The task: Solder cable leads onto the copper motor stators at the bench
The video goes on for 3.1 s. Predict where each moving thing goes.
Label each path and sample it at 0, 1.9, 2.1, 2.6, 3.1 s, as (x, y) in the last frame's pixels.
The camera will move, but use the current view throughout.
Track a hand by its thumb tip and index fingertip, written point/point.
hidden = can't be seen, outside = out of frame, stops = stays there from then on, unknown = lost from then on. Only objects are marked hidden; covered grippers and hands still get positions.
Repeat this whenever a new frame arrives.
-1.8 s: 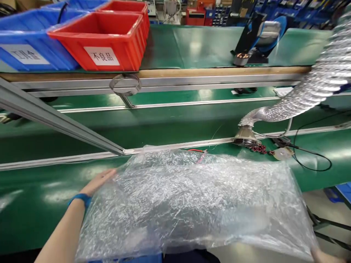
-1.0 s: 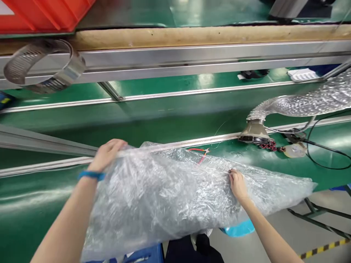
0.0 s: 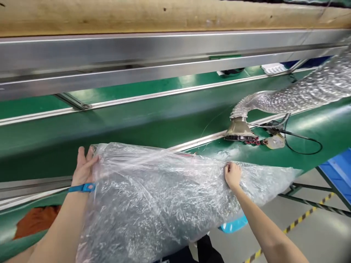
large clear plastic bag: (167, 197) (196, 169) (229, 172) (237, 175) (268, 187)
right hand: (227, 166)/(227, 166) (298, 178)/(299, 174) (295, 171)/(290, 172) (289, 175)/(289, 179) (322, 174)/(309, 174)

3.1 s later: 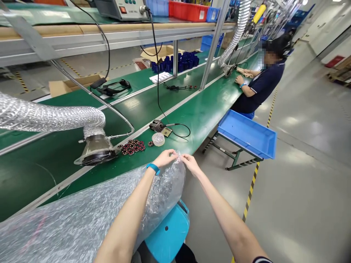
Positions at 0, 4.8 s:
large clear plastic bag: (93, 218) (68, 255)
left hand: (178, 156)/(176, 158) outside
right hand: (179, 157)/(179, 159) (111, 201)/(125, 182)

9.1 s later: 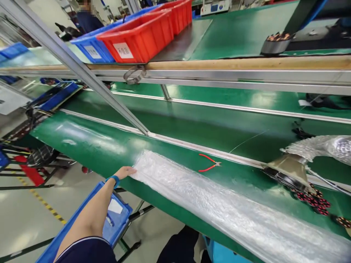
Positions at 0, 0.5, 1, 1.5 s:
large clear plastic bag: (228, 213) (216, 203) (204, 193) (212, 199)

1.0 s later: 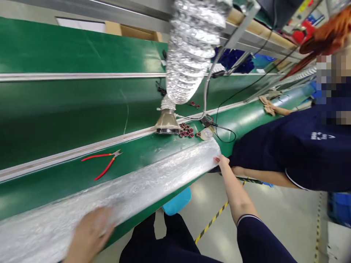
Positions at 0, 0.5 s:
large clear plastic bag: (115, 199) (123, 199)
left hand: (128, 218)/(130, 201) (144, 204)/(153, 190)
right hand: (220, 152)/(218, 154) (204, 175)/(197, 164)

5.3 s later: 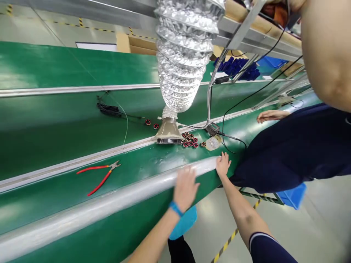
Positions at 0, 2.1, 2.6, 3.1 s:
large clear plastic bag: (118, 200) (137, 194) (138, 197) (125, 197)
left hand: (199, 182)/(196, 169) outside outside (159, 180)/(152, 166)

